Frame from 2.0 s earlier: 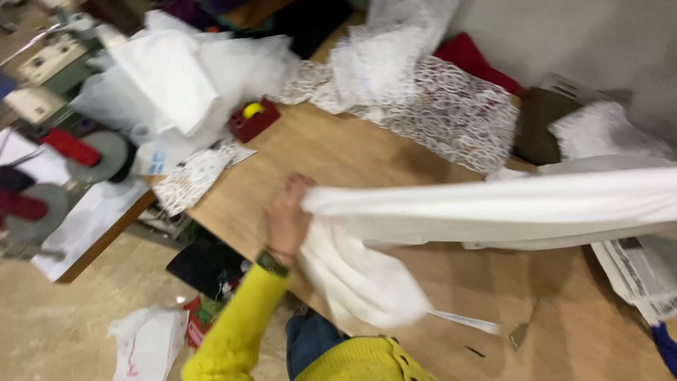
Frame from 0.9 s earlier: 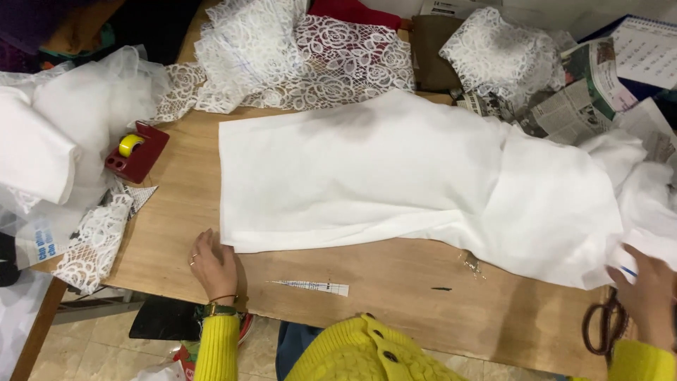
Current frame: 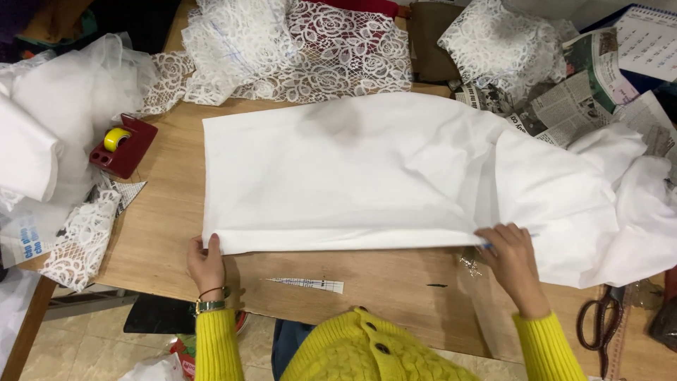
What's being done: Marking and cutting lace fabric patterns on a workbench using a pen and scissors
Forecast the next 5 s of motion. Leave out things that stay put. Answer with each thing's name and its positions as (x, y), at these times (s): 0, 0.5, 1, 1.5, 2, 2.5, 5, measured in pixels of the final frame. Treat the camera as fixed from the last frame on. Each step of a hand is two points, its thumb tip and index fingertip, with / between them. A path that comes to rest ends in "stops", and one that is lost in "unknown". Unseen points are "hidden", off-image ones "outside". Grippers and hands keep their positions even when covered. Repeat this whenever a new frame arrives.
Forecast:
large white fabric: (423, 185) (420, 196) (403, 201) (406, 201) (396, 210) (397, 207) (555, 370)
blue pen: (491, 246) (457, 293) (376, 279) (386, 287) (482, 315) (457, 274) hidden
left hand: (214, 236)/(211, 239) (208, 243)/(203, 241) (213, 246)/(192, 233) (242, 268)/(239, 259) (211, 290)/(219, 275) (229, 292)/(238, 284) (447, 235)/(467, 227)
right hand: (479, 250)/(474, 238) (444, 294)/(442, 277) (355, 284)/(356, 260) (364, 293)/(367, 279) (479, 315)/(494, 302) (441, 268)/(463, 252) unknown

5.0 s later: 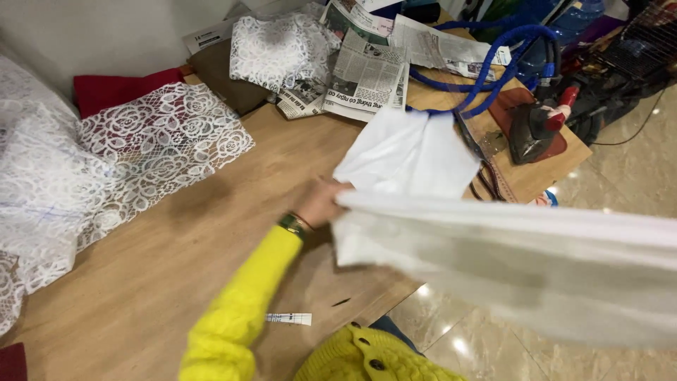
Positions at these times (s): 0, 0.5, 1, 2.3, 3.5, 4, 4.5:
large white fabric: (476, 238) (350, 242) (205, 246) (212, 260) (228, 255) (224, 257) (222, 261)
blue pen: hidden hidden hidden (411, 175) (396, 161) (407, 157) (403, 163)

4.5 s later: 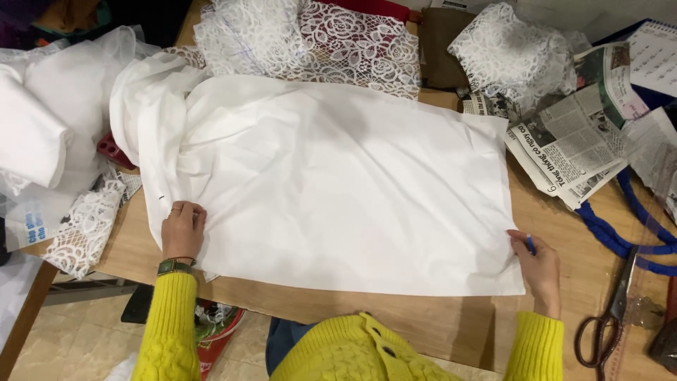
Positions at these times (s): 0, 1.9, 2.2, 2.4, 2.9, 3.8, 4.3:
large white fabric: (317, 185) (365, 81) (357, 96) (353, 130) (325, 157) (322, 178) (319, 186)
blue pen: (531, 246) hidden hidden hidden (530, 278) (529, 276) (530, 283)
left hand: (200, 212)/(198, 215) (73, 35)/(43, 20) (47, 137)/(36, 115) (94, 153)/(95, 103) (154, 200)/(166, 169) (187, 217)/(177, 220) (152, 250)/(150, 250)

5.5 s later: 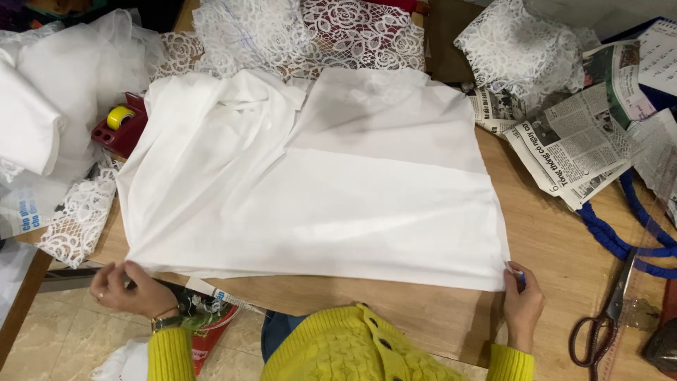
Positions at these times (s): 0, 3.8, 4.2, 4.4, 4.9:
large white fabric: (312, 180) (307, 164) (304, 178) (303, 179) (309, 186)
blue pen: (519, 278) (529, 328) (540, 330) (535, 281) (529, 255)
left hand: (126, 263)/(131, 262) (54, 164)/(57, 156) (58, 229)/(56, 188) (162, 181)/(155, 159) (313, 146)/(318, 131)
right hand: (510, 274)/(510, 265) (519, 325)/(511, 316) (531, 331)/(528, 322) (530, 277)/(527, 271) (520, 196)/(524, 182)

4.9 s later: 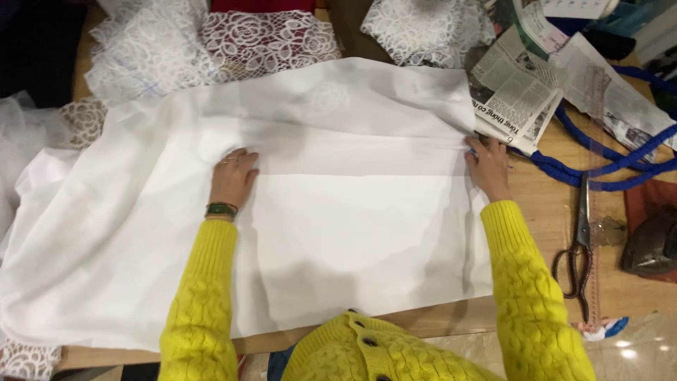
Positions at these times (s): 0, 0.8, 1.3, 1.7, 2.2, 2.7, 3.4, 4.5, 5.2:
large white fabric: (270, 206) (263, 201) (262, 203) (263, 199) (262, 199) (264, 198) (258, 195) (272, 210) (272, 210)
blue pen: (491, 207) (473, 174) (478, 183) (492, 173) (480, 168) (466, 236) (472, 269) (503, 226) (514, 239)
left hand: (257, 168)/(257, 152) (236, 163)/(224, 161) (225, 158)/(223, 159) (216, 143)/(217, 143) (251, 159)/(241, 147) (224, 233)/(203, 217) (210, 293)/(190, 266) (224, 290)/(203, 264) (223, 284)/(203, 261)
right hand: (467, 153)/(466, 139) (461, 184)/(465, 176) (465, 188)/(469, 182) (474, 175)/(477, 170) (466, 172)/(480, 152) (457, 229)/(465, 216) (465, 264)/(476, 254) (495, 222)/(505, 212) (479, 202)/(492, 191)

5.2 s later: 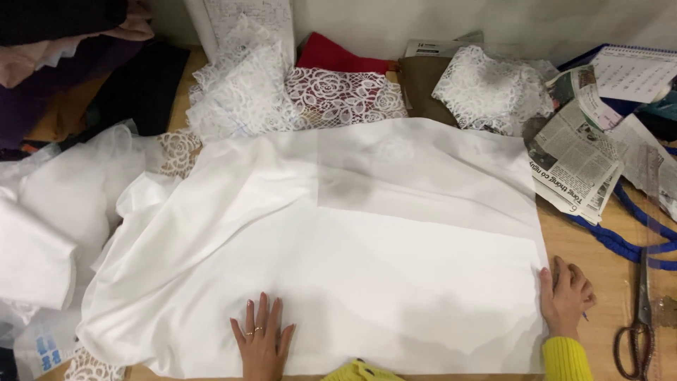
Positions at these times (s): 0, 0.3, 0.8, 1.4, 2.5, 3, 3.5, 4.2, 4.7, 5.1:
blue pen: (584, 313) (583, 315) hidden hidden (576, 300) stops
white lace panel with blue markings: (241, 97) (241, 97) (242, 103) (211, 63) (316, 230) (399, 307) (412, 307) (424, 313) (421, 311) (416, 301)
left hand: (292, 326)/(277, 301) (255, 254)/(243, 238) (218, 130)/(213, 145) (162, 51)/(166, 51) (346, 274)/(359, 284) (327, 279)/(334, 265) (292, 289)/(291, 278) (325, 302)/(310, 279) (308, 319)/(289, 303) (345, 311)/(337, 294)
right hand: (545, 270)/(557, 259) (546, 271)/(559, 258) (548, 270)/(560, 258) (548, 273)/(562, 260) (409, 259)/(388, 253) (525, 334)/(505, 319) (549, 321)/(546, 307) (557, 329)/(555, 314) (522, 278)/(520, 264) (460, 265)/(458, 249)

